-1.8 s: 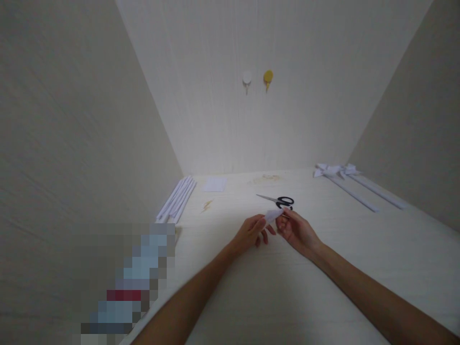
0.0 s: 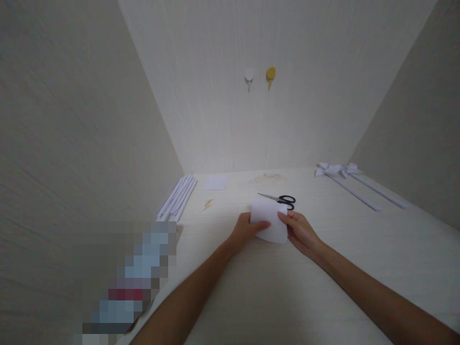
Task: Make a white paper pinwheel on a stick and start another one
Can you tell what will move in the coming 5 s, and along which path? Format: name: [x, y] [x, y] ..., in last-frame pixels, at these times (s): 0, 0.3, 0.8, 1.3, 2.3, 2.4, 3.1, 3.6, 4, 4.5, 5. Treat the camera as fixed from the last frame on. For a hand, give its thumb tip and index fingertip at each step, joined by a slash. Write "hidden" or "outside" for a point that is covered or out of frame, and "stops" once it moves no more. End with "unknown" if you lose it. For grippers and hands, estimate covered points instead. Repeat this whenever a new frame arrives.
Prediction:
creased white paper square: [270, 219] [269, 220] [268, 221] [268, 219] [270, 221] [270, 221] [270, 222] [265, 218] [258, 212] [260, 202] [257, 198]
left hand: [270, 224]/[269, 222] [270, 223]/[268, 222] [270, 222]/[267, 222] [270, 221]/[268, 221] [268, 221]/[267, 223] [268, 221]/[267, 223] [268, 222]/[268, 223] [264, 216]/[261, 216] [250, 203]/[254, 212] [261, 211]/[258, 211] [257, 209]/[256, 207]
right hand: [277, 213]/[274, 213] [277, 214]/[273, 214] [278, 215]/[274, 217] [278, 214]/[274, 216] [279, 215]/[274, 215] [278, 215]/[274, 215] [278, 215]/[275, 215] [271, 221]/[271, 222] [270, 222]/[275, 234] [269, 219]/[273, 232] [287, 213]/[281, 204]

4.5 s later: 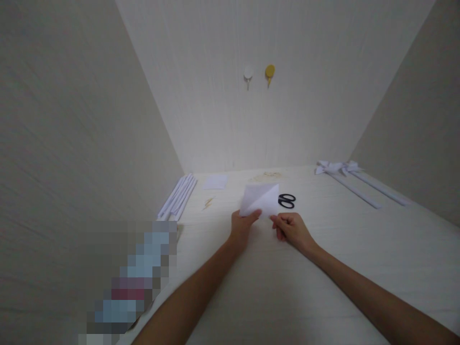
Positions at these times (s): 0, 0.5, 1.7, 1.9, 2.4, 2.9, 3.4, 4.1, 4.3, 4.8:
creased white paper square: [260, 200] [257, 197] [262, 201] [261, 199] [264, 204] [263, 205] [252, 195] [241, 186] [238, 186] [240, 182]
black-handled scissors: [281, 198] [279, 199] [289, 205] [283, 201] [294, 207] [293, 207] [291, 204] [277, 218] [273, 219] [272, 218]
left hand: [260, 210]/[258, 209] [257, 207]/[256, 205] [255, 207]/[253, 211] [254, 207]/[253, 210] [260, 209]/[261, 208] [260, 208]/[260, 203] [258, 206]/[256, 210] [247, 197]/[244, 200] [246, 197]/[243, 199] [249, 194]/[248, 193]
right hand: [269, 218]/[273, 231] [286, 212]/[280, 203] [293, 213]/[297, 211] [284, 208]/[290, 203] [276, 214]/[285, 206] [276, 215]/[284, 205] [281, 207]/[282, 205] [273, 220]/[267, 221] [273, 223]/[264, 222] [276, 221]/[264, 222]

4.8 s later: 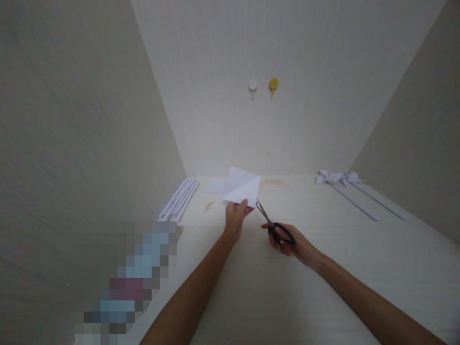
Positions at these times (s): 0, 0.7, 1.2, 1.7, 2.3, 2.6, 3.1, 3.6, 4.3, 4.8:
creased white paper square: [241, 187] [255, 178] stops
left hand: [249, 199]/[249, 198] [261, 192]/[260, 193] [263, 193]/[263, 199] [263, 193]/[263, 195] [264, 193]/[264, 194] [264, 193]/[264, 193] [264, 194]/[264, 193] [265, 194]/[264, 192] [264, 194]/[264, 191] [265, 193]/[264, 196]

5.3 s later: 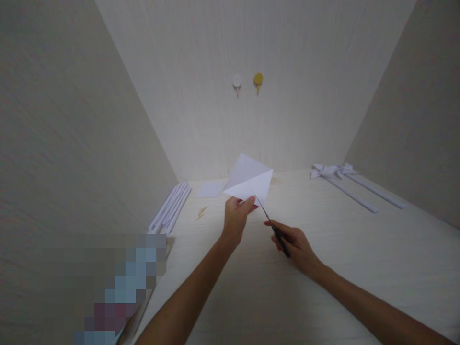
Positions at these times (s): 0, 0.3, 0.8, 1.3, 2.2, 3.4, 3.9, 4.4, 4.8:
creased white paper square: [249, 180] [248, 180] [248, 181] [249, 181] [253, 182] [257, 185] [257, 184] [260, 186] [260, 187]
left hand: [256, 196]/[256, 194] [256, 196]/[256, 195] [251, 192]/[246, 199] [253, 193]/[251, 193] [256, 194]/[255, 192] [259, 197]/[257, 197] [258, 196]/[255, 202] [261, 199]/[257, 203] [261, 199]/[255, 207]

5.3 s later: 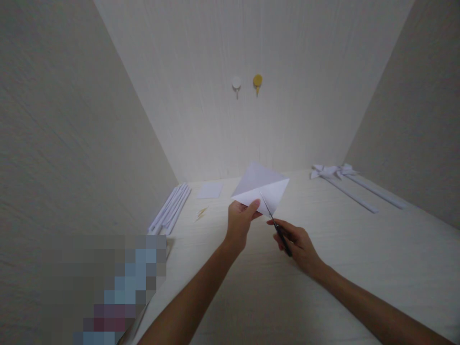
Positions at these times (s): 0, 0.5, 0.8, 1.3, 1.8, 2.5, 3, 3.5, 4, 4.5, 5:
creased white paper square: [260, 188] [255, 195] [237, 183] [244, 177] [242, 180] [246, 181] stops
left hand: [262, 200]/[260, 198] [245, 199]/[246, 194] [233, 189]/[232, 192] [247, 192]/[245, 195] [248, 193]/[244, 191] [251, 194]/[249, 194] stops

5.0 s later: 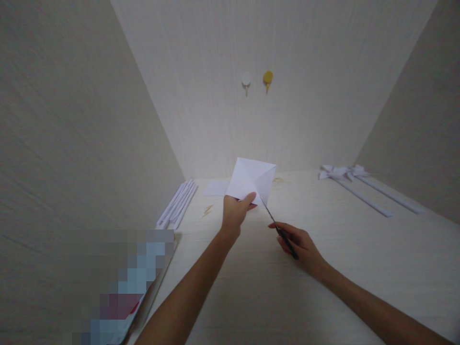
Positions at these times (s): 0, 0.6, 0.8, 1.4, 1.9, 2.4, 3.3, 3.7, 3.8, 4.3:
creased white paper square: [252, 180] [252, 180] [252, 180] [253, 180] [254, 181] [256, 183] [258, 183] [258, 183] [259, 183] [263, 187]
left hand: [257, 194]/[255, 193] [257, 194]/[254, 195] [257, 194]/[254, 192] [258, 194]/[255, 191] [259, 195]/[255, 188] [261, 197]/[258, 192] [262, 197]/[260, 193] [262, 197]/[260, 192] [263, 197]/[260, 192] [266, 200]/[263, 194]

